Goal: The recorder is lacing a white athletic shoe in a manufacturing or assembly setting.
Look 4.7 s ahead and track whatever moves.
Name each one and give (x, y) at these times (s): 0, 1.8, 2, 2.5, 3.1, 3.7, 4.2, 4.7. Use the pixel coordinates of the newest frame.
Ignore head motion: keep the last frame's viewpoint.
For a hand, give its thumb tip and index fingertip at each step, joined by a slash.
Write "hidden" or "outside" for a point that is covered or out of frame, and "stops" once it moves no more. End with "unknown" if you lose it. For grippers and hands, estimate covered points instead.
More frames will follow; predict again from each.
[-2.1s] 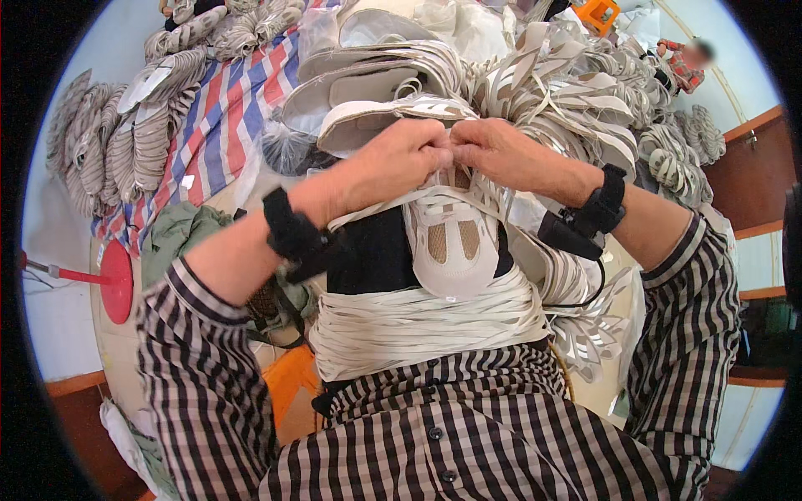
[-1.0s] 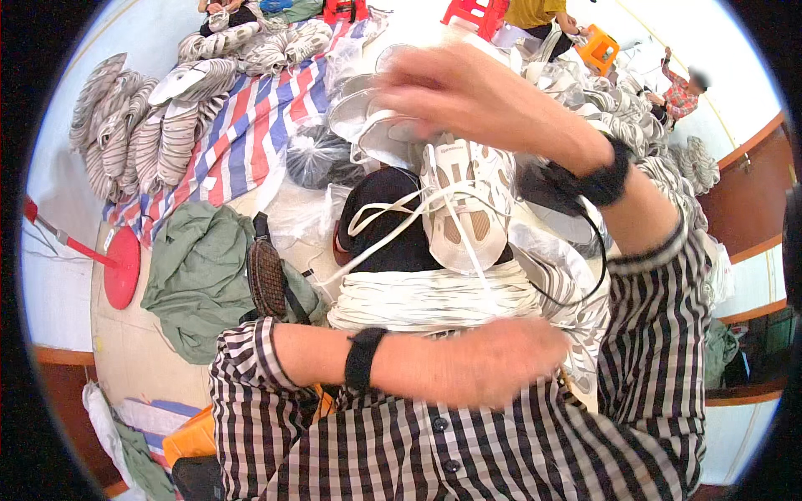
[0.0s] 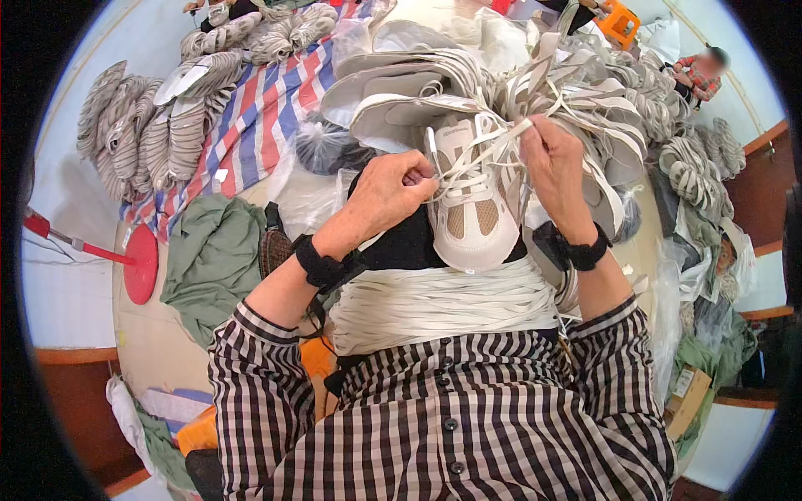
left hand: (432, 182)/(426, 176) (427, 186)/(422, 182) (406, 166)/(404, 167) (414, 183)/(420, 181) (440, 186)/(445, 162) (414, 179)/(417, 162) (323, 188)/(332, 185) (416, 179)/(417, 163)
right hand: (521, 127)/(520, 136) (462, 147)/(457, 136) (472, 145)/(472, 141) (643, 127)/(639, 115) (708, 90)/(703, 85) (706, 101)/(702, 87) (739, 124)/(736, 113) (764, 169)/(766, 172)

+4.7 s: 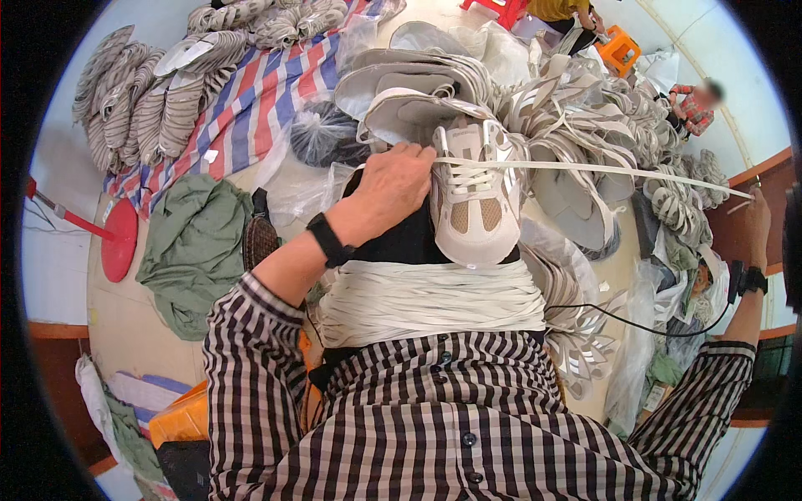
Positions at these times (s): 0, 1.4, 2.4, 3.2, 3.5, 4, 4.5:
left hand: (420, 177)/(424, 161) (177, 250)/(178, 250) (252, 196)/(257, 187) (432, 160)/(437, 158) (433, 166)/(437, 166) (436, 159)/(442, 156) (438, 168)/(444, 163)
right hand: (748, 199)/(749, 201) (502, 150)/(506, 155) (496, 159)/(501, 157) stops

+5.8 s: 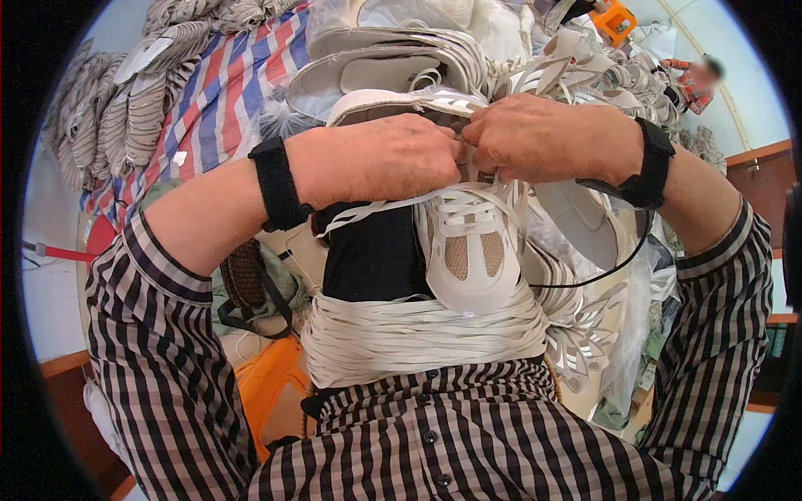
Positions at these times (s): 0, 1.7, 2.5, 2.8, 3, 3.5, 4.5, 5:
white and beige athletic shoe upper: (469, 232) hidden (461, 207) (465, 212) stops
flat white shoelace: (464, 203) hidden (460, 187) (460, 180) (459, 180) (463, 181) (453, 180) (452, 189)
left hand: (429, 184)/(433, 177) (504, 457)/(530, 453) (524, 80)/(516, 53) (418, 182)/(411, 173) (414, 177)/(410, 170) (401, 160)/(397, 152) (294, 180)/(299, 172) (417, 193)/(417, 195)
right hand: (511, 173)/(502, 165) (121, 382)/(120, 349) (516, 204)/(511, 189) (531, 166)/(532, 160) (534, 137)/(536, 131) (561, 151)/(537, 160) (491, 154)/(486, 143) (463, 168)/(468, 160)

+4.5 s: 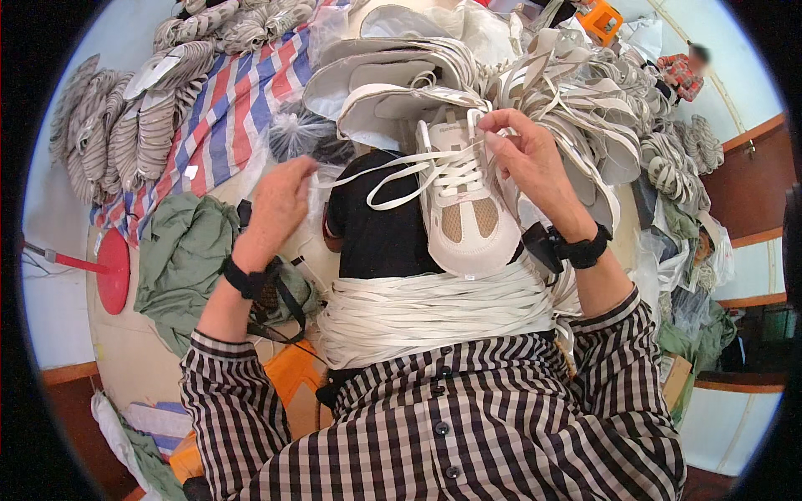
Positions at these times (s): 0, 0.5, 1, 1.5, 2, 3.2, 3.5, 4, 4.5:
white and beige athletic shoe upper: (465, 195) (469, 198) (468, 201) (469, 199) (469, 198) (480, 224) (480, 231) (480, 233) (474, 231)
flat white shoelace: (454, 168) (453, 174) (455, 171) (461, 166) (465, 168) (461, 177) stops
left hand: (308, 177)/(312, 169) (421, 179)/(422, 183) (403, 160)/(405, 180) (424, 173)/(423, 175) (444, 161)/(432, 155) (429, 150)/(431, 138) (436, 181)/(440, 167) (434, 208)/(440, 191) (428, 175)/(431, 161)
right hand: (485, 140)/(481, 131) (461, 154)/(466, 148) (468, 144)/(473, 144) (603, 104)/(614, 106) (640, 83)/(646, 83) (474, 147)/(477, 142) (477, 151)/(481, 151) (477, 157)/(479, 158) (483, 162)/(482, 161)

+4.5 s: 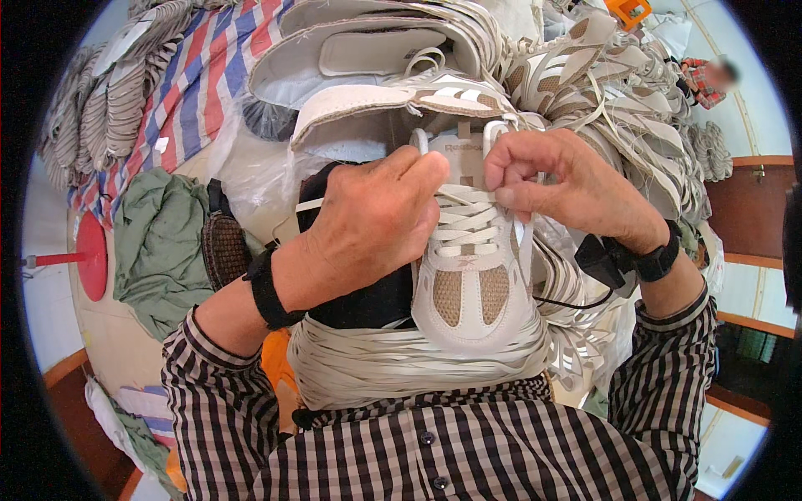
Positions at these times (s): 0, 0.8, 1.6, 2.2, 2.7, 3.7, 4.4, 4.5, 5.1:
white and beige athletic shoe upper: (471, 247) (469, 248) (478, 252) (481, 252) (480, 260) (485, 275) stops
flat white shoelace: (466, 219) (462, 214) (473, 210) (470, 204) (473, 215) outside (614, 314) (608, 315) (495, 222)
left hand: (423, 202)/(429, 189) (420, 200)/(411, 187) (435, 193)/(427, 193) (421, 185)/(429, 176) (419, 178)/(419, 171) unknown
right hand: (502, 197)/(500, 194) (505, 188)/(499, 187) (542, 157)/(540, 150) (616, 146)/(615, 139) unknown

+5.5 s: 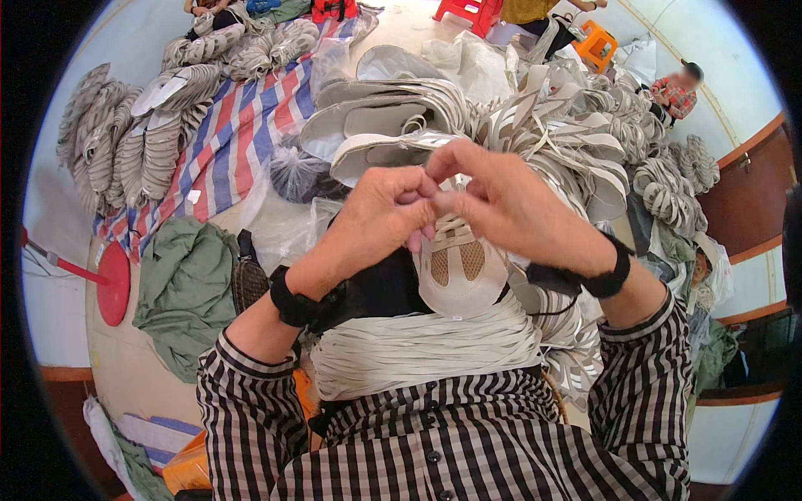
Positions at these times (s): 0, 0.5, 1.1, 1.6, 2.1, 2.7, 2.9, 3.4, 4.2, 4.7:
white and beige athletic shoe upper: (459, 250) (459, 250) (458, 242) (464, 251) (464, 252) (466, 249) (465, 242) (453, 235) (454, 235) (451, 250)
flat white shoelace: (447, 225) (449, 225) (450, 218) (460, 229) (462, 231) (462, 229) (461, 223) (449, 217) (448, 220) (446, 225)
left hand: (441, 206)/(439, 212) (434, 202)/(438, 195) (428, 180)/(431, 165) (448, 194)/(450, 176) (445, 197)/(447, 172) (444, 201)/(447, 172) (442, 199)/(444, 168) (430, 195)/(427, 179) (430, 194)/(427, 181) (422, 199)/(424, 190)
right hand: (448, 204)/(442, 183) (443, 204)/(454, 217) (474, 185)/(471, 178) (482, 199)/(483, 191) (480, 210)/(476, 203) (472, 212)/(473, 205) (467, 200)/(469, 195) (455, 194)/(458, 193) (462, 196)/(449, 190) (451, 206)/(445, 201)

